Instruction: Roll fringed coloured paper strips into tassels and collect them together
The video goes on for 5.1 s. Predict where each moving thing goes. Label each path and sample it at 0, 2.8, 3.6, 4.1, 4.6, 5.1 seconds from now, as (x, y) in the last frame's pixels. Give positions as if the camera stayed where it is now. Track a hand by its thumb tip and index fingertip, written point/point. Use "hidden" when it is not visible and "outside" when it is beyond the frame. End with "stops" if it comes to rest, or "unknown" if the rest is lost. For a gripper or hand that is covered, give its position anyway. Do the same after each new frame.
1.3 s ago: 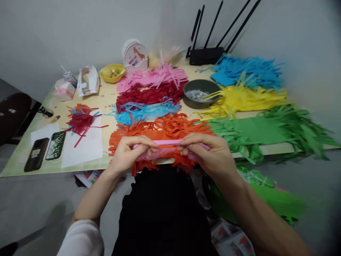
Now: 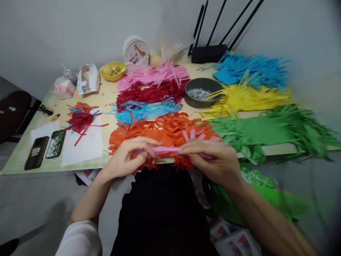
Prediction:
pink fringed paper strip: (166, 149) (174, 177) (174, 176) (174, 175) (176, 176) (174, 180)
left hand: (153, 153)/(160, 158) (178, 184)/(179, 185) (183, 180)/(179, 183) (181, 172)/(178, 177) (185, 171)/(180, 179) (178, 174)/(176, 178)
right hand: (187, 151)/(177, 157) (222, 115)/(220, 123) (209, 87)/(205, 90) (196, 98)/(193, 97) (204, 87)/(200, 88) (187, 129)/(186, 128)

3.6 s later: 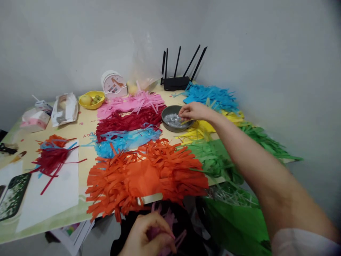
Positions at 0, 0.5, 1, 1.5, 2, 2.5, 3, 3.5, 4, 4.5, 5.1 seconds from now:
pink fringed paper strip: (163, 231) (163, 231) (163, 235) (164, 241) (148, 242) (143, 224) (141, 218) (144, 221) (141, 226) (140, 227) (143, 224)
small silver fastener: hidden hidden hidden hidden (147, 212) (140, 218) (140, 215) (139, 215) (138, 214) (136, 219) hidden
left hand: (173, 238)/(170, 240) (169, 227)/(168, 231) (173, 228)/(169, 235) (166, 233)/(165, 239) (144, 229)/(144, 232) (139, 224)/(139, 224) (139, 219)/(141, 220) (139, 220)/(141, 220) (140, 221)/(139, 219) (137, 223)/(137, 223) (142, 224)/(142, 216)
right hand: (183, 118)/(180, 120) (174, 125)/(171, 124) (179, 117)/(175, 117) (167, 174)/(167, 170) (153, 208)/(155, 205) (142, 224)/(146, 223) (140, 222)/(144, 218) (140, 220)/(143, 218) (135, 230)/(141, 220) (137, 225)/(137, 222) (140, 218)/(140, 223)

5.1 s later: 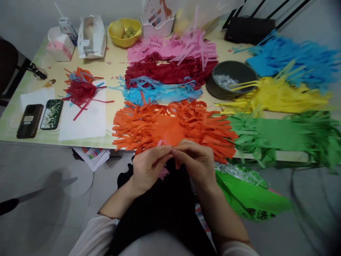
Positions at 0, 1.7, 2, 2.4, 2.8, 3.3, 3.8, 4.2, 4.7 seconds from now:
pink fringed paper strip: (163, 160) (78, 95) stops
yellow fringed paper strip: hidden hidden (277, 87) (277, 87) (292, 80) (312, 75) outside outside (198, 101)
left hand: (170, 156)/(174, 150) (124, 67)/(123, 67) (233, 84)/(228, 86) (213, 86)/(222, 83) (247, 73)/(242, 75) outside/(337, 52) outside outside (184, 101)/(181, 100)
right hand: (170, 152)/(170, 154) (304, 104)/(300, 109) (278, 98)/(280, 93) (291, 99)/(287, 104) (328, 77)/(320, 81) (340, 72)/(324, 73) unknown

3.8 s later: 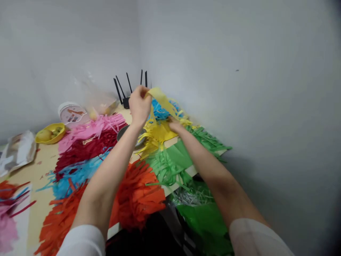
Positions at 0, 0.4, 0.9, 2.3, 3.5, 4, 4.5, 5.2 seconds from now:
yellow fringed paper strip: (160, 100) (117, 125) (79, 209) (83, 239) (85, 231) (82, 238) (81, 247) (84, 239)
left hand: (147, 94)/(148, 94) (90, 139)/(88, 143) (42, 241)/(45, 236) outside outside/(57, 241) outside/(55, 254) outside/(63, 251) outside/(62, 255)

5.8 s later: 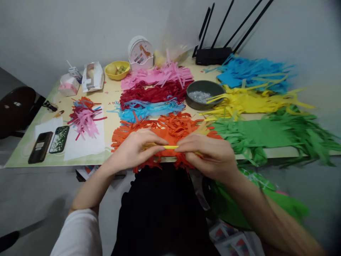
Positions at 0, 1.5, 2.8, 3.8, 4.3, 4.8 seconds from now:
yellow fringed paper strip: (170, 147) (165, 137) (166, 157) (160, 162) stops
small silver fastener: hidden hidden (172, 149) (163, 154) hidden hidden
left hand: (164, 148)/(168, 147) (158, 140)/(164, 137) (163, 152)/(165, 151) (164, 158)/(165, 159) (159, 155)/(160, 155) (164, 157)/(163, 154)
right hand: (186, 149)/(174, 156) (192, 87)/(197, 94) (175, 143)/(177, 143) (163, 156)/(164, 155) (161, 156)/(160, 153) (161, 154)/(164, 157)

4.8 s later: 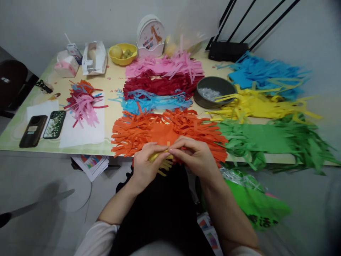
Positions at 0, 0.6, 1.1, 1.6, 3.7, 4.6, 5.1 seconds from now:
yellow fringed paper strip: (163, 158) (160, 153) (84, 118) (80, 107) stops
green fringed paper strip: hidden (263, 136) (263, 136) (263, 136) (330, 90) (202, 103) (171, 117)
left hand: (170, 153)/(168, 150) (162, 155)/(157, 155) (89, 105)/(88, 107) unknown
right hand: (169, 150)/(170, 154) (171, 145)/(171, 149) (161, 154)/(158, 147) (298, 148)/(285, 146) (290, 106)/(284, 105) (281, 115)/(286, 90) (175, 124)/(176, 102)

